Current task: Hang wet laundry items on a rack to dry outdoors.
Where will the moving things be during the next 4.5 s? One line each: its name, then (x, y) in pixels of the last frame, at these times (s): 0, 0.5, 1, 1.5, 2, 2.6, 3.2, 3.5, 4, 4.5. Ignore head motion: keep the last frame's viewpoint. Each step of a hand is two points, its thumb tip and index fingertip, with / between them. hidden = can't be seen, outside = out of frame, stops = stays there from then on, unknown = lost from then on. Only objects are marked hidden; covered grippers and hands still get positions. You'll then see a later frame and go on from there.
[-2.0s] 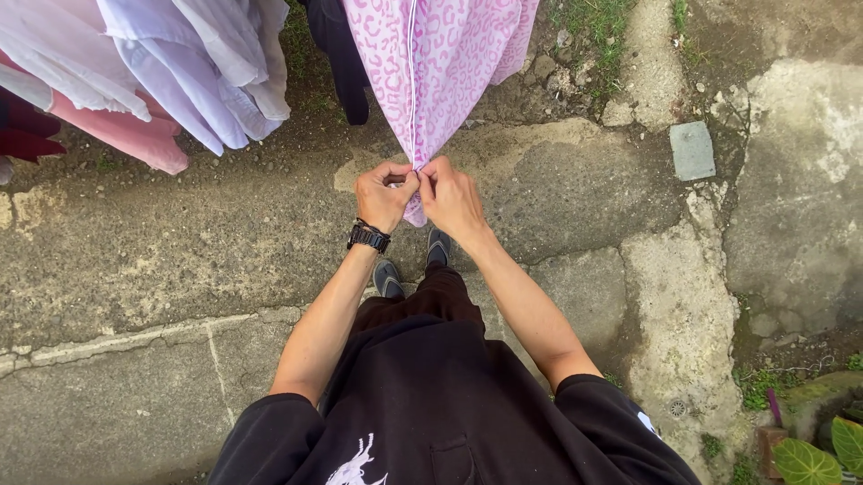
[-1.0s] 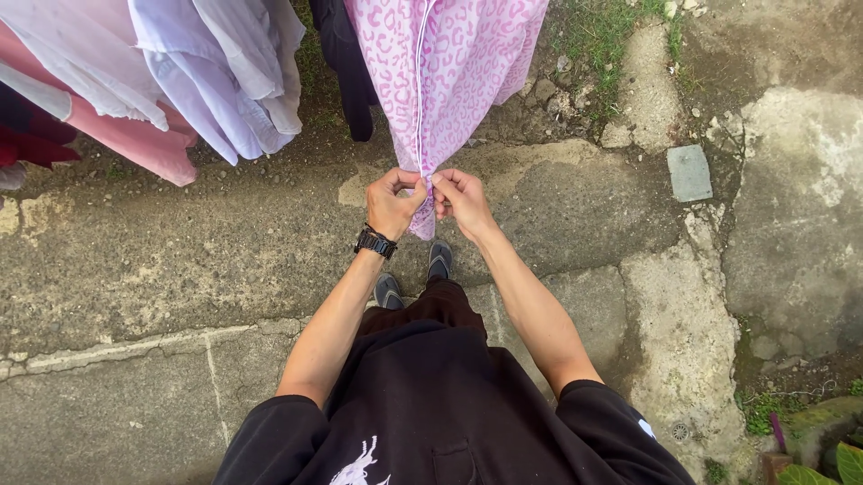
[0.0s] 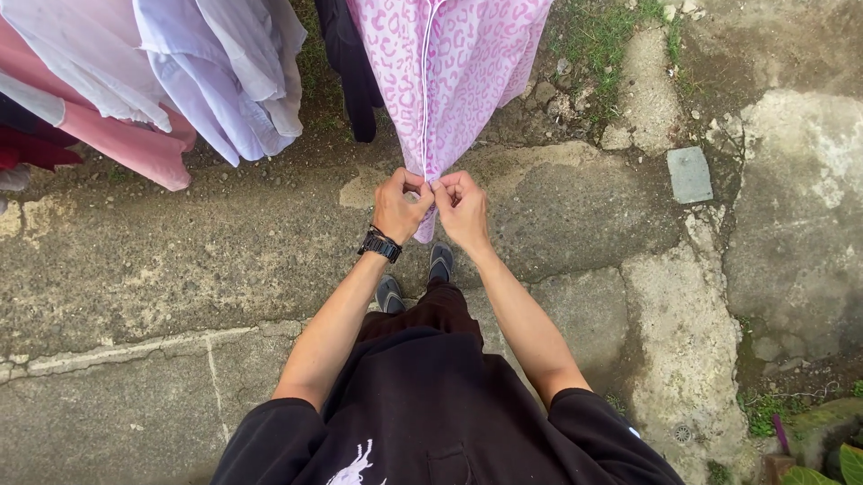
pink leopard-print shirt on a hanger: (442, 73) (444, 71) (442, 70) (440, 86) (448, 88) (455, 94) (452, 92) (441, 119) (472, 285) (441, 211)
left hand: (428, 187)/(418, 185) (425, 184)/(423, 186) (425, 178)/(423, 181) (423, 194)/(422, 178) (450, 217)/(452, 203) (452, 222)/(449, 197) (446, 202)/(446, 199) (450, 206)/(446, 199) (460, 203)/(457, 199) (459, 207)/(456, 202)
right hand: (435, 184)/(439, 186) (433, 180)/(438, 185) (434, 172)/(439, 172) (431, 194)/(433, 191) (445, 197)/(448, 197) (448, 211)/(460, 204) (461, 203)/(460, 202) (461, 204)/(455, 201) (474, 207)/(470, 198) (481, 208)/(470, 203)

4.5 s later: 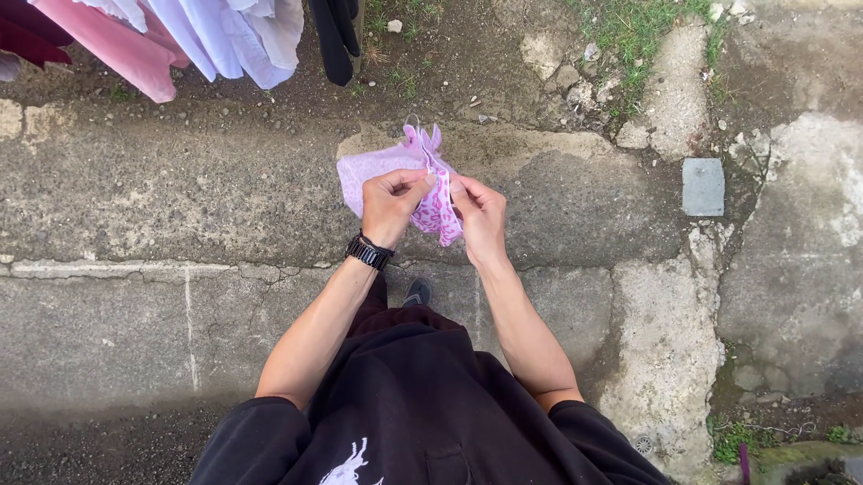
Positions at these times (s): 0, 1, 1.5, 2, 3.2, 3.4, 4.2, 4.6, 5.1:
pink leopard-print shirt on a hanger: (411, 182) (420, 251) (421, 222) (432, 172) (400, 206) (419, 165) outside outside outside
left hand: (430, 181)/(429, 175) (417, 188)/(419, 183) (424, 190)/(426, 185) (394, 175)/(396, 175) (360, 124)/(364, 137) (346, 131)/(356, 143) (444, 45)/(450, 52) (446, 33)/(449, 37) (450, 36)/(452, 40)
right hand: (453, 185)/(444, 179) (428, 195)/(426, 194) (434, 196)/(440, 195) (491, 152)/(489, 162) (439, 176)/(436, 185) (491, 137)/(494, 142) outside outside outside

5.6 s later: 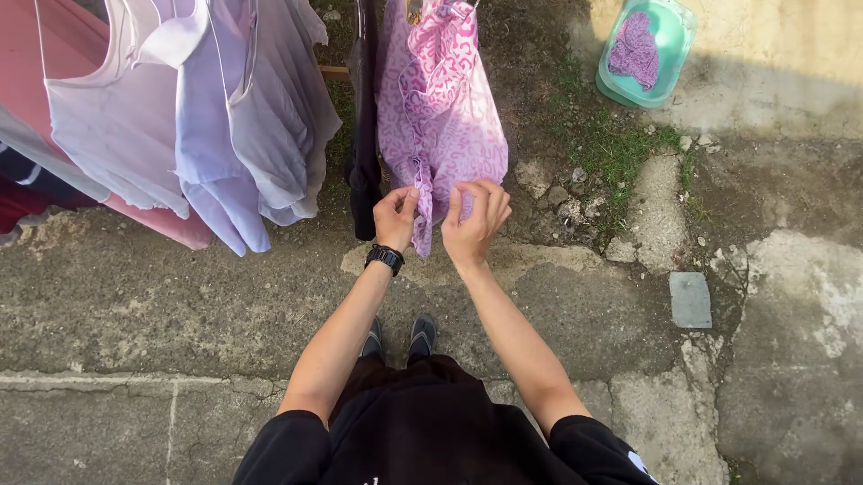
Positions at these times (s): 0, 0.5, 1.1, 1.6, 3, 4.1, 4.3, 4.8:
left hand: (416, 191)/(417, 193) (415, 192)/(418, 190) (419, 195)/(418, 194) (416, 193)/(415, 191) (421, 211)/(420, 212) (408, 211)/(404, 214) (405, 212)/(398, 214) (425, 178)/(412, 160)
right hand: (452, 189)/(463, 183) (428, 196)/(428, 196) (431, 199)/(433, 201) (429, 196)/(435, 196) (430, 210)/(436, 210) (421, 207)/(418, 216) (423, 200)/(436, 196) (474, 113)/(474, 123)

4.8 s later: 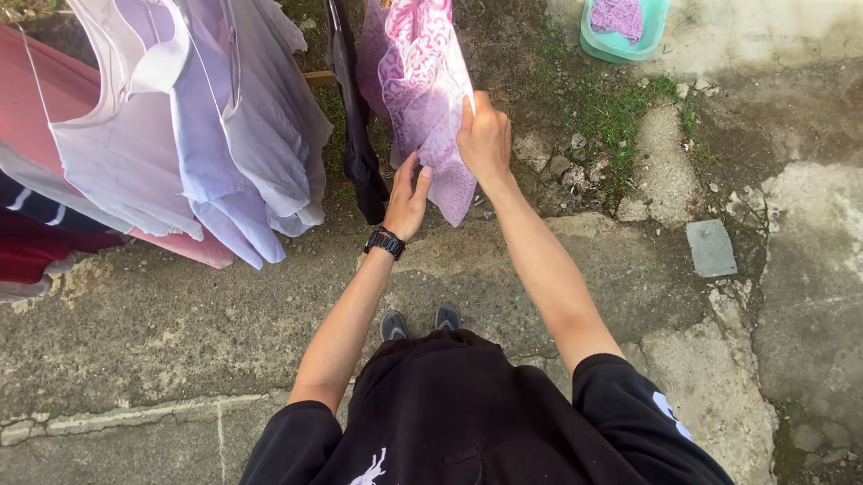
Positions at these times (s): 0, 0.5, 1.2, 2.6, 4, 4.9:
pink leopard-print shirt on a hanger: (429, 101) (444, 109) (587, 113) stops
pink leopard-print pants: (616, 16) (616, 16) (616, 16) (616, 16) (616, 16) (551, 72)
left hand: (427, 170)/(411, 154) (444, 144)/(442, 117) (601, 181)/(606, 197) (677, 84)/(673, 89) (563, 109)/(560, 114) (585, 35)/(586, 31)
right hand: (467, 96)/(469, 107) (456, 106)/(461, 118) (628, 188)/(615, 182) (696, 89)/(690, 86) (552, 129)/(547, 138) (553, 119)/(549, 116)

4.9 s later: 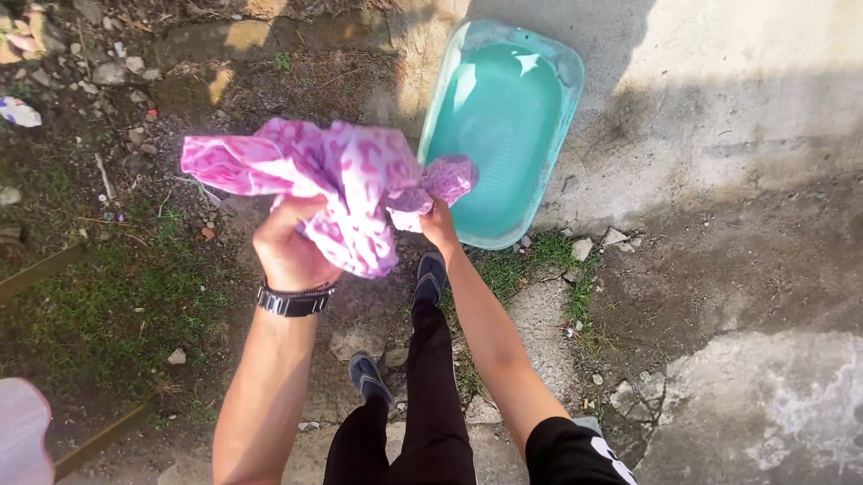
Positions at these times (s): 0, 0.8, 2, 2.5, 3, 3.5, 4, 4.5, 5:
pink leopard-print pants: (344, 182) hidden hidden hidden outside outside outside outside outside
left hand: (307, 216)/(320, 192) (356, 349)/(358, 331) outside outside outside outside outside outside outside
right hand: (412, 206)/(414, 191) (404, 372)/(411, 316) outside outside outside outside outside outside outside

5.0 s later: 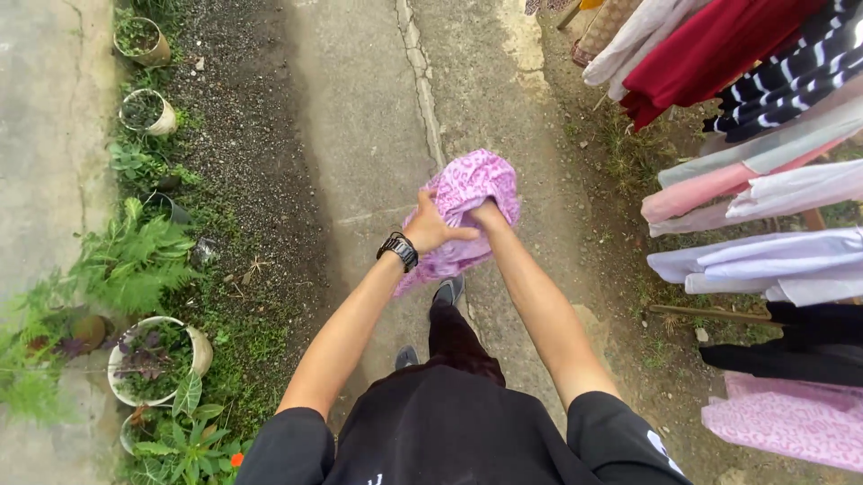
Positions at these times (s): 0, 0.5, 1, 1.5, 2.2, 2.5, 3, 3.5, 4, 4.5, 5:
pink leopard-print pants: (461, 209) (454, 194) (431, 133) (440, 98) (481, 108) (442, 138) (386, 130) (457, 140) (474, 147) (459, 133) (417, 119)
left hand: (470, 222)/(440, 185) (455, 167)/(466, 170) (387, 79)/(399, 86) (473, 94)/(461, 75) (397, 72)/(414, 77) (445, 92)/(431, 76) (462, 109)/(471, 81) (431, 106)/(432, 93) (447, 152)/(444, 123) (505, 148)/(529, 142) (347, 38)/(358, 46)
right hand: (448, 200)/(446, 186) (431, 143)/(418, 147) (476, 149)/(464, 120) (458, 119)/(509, 58) (572, 59)/(570, 47) (476, 118)/(466, 117) (444, 103)/(435, 100) (465, 111)/(448, 110) (441, 115)/(453, 126) (431, 92)/(431, 87) (494, 120)/(483, 111)

